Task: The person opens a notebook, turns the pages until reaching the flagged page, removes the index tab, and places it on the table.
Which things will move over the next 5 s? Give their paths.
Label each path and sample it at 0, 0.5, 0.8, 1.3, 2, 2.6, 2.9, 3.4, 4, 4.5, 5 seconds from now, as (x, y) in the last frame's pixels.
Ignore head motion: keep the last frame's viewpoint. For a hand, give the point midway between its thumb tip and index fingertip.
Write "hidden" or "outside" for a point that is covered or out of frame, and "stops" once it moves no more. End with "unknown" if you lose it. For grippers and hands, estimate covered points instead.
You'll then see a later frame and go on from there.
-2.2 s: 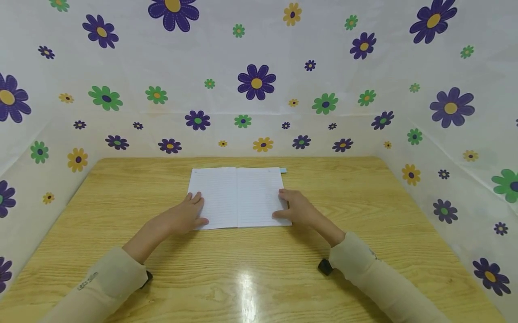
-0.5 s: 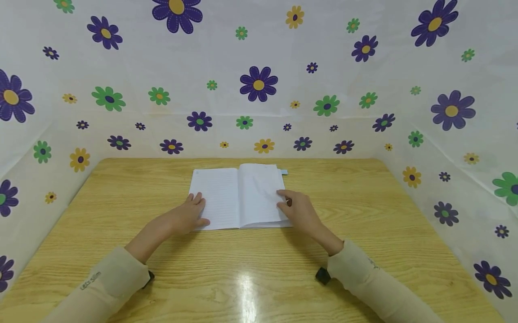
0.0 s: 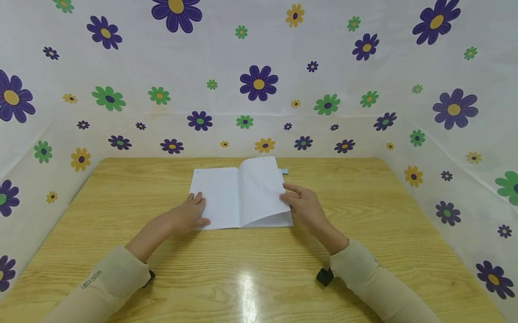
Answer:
right hand: (282, 189) (277, 188) (269, 190) (263, 188) (257, 184) (251, 184) (249, 185) (239, 194) (231, 211) (241, 204) (272, 203)

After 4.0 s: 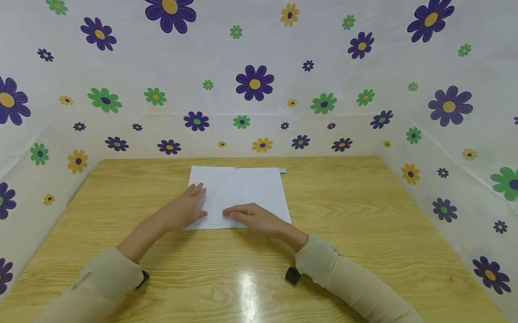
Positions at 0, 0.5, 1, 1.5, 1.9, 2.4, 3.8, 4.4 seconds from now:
right hand: (229, 211) (238, 203) (270, 203) (275, 205) (276, 204) (274, 205) (271, 202) (277, 187)

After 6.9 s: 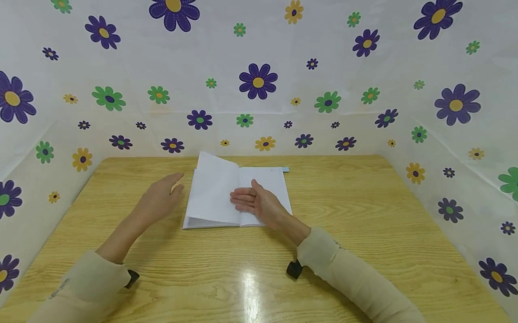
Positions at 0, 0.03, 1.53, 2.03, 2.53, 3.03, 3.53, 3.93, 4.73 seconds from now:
left hand: (188, 180) (188, 180) (211, 208) stops
right hand: (245, 185) (244, 186) (274, 202) (276, 205) (275, 205) (275, 206) (275, 199) (286, 193) (282, 193)

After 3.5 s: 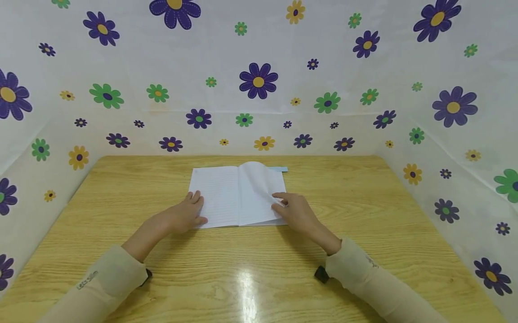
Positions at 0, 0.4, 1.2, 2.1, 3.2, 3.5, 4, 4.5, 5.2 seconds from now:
right hand: (274, 199) (285, 193) (281, 193) (264, 189) (254, 179) (251, 179) (241, 189) (235, 198) (235, 201)

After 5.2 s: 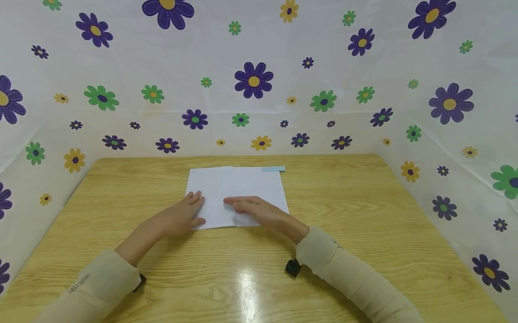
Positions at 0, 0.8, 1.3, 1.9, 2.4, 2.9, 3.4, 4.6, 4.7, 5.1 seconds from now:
right hand: (232, 201) (263, 190) (280, 186) (287, 177) (284, 168) (281, 170) (279, 169) (279, 165) stops

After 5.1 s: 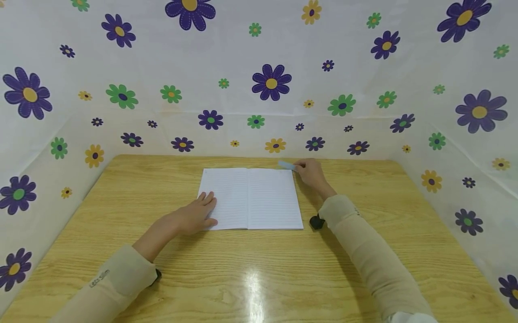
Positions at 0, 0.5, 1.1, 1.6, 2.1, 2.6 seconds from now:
light blue index tab: (288, 166) (294, 162) (317, 167) (335, 173) (332, 181) (329, 181)
right hand: (296, 166) (301, 163) (323, 168) (340, 174) (338, 181) (336, 182)

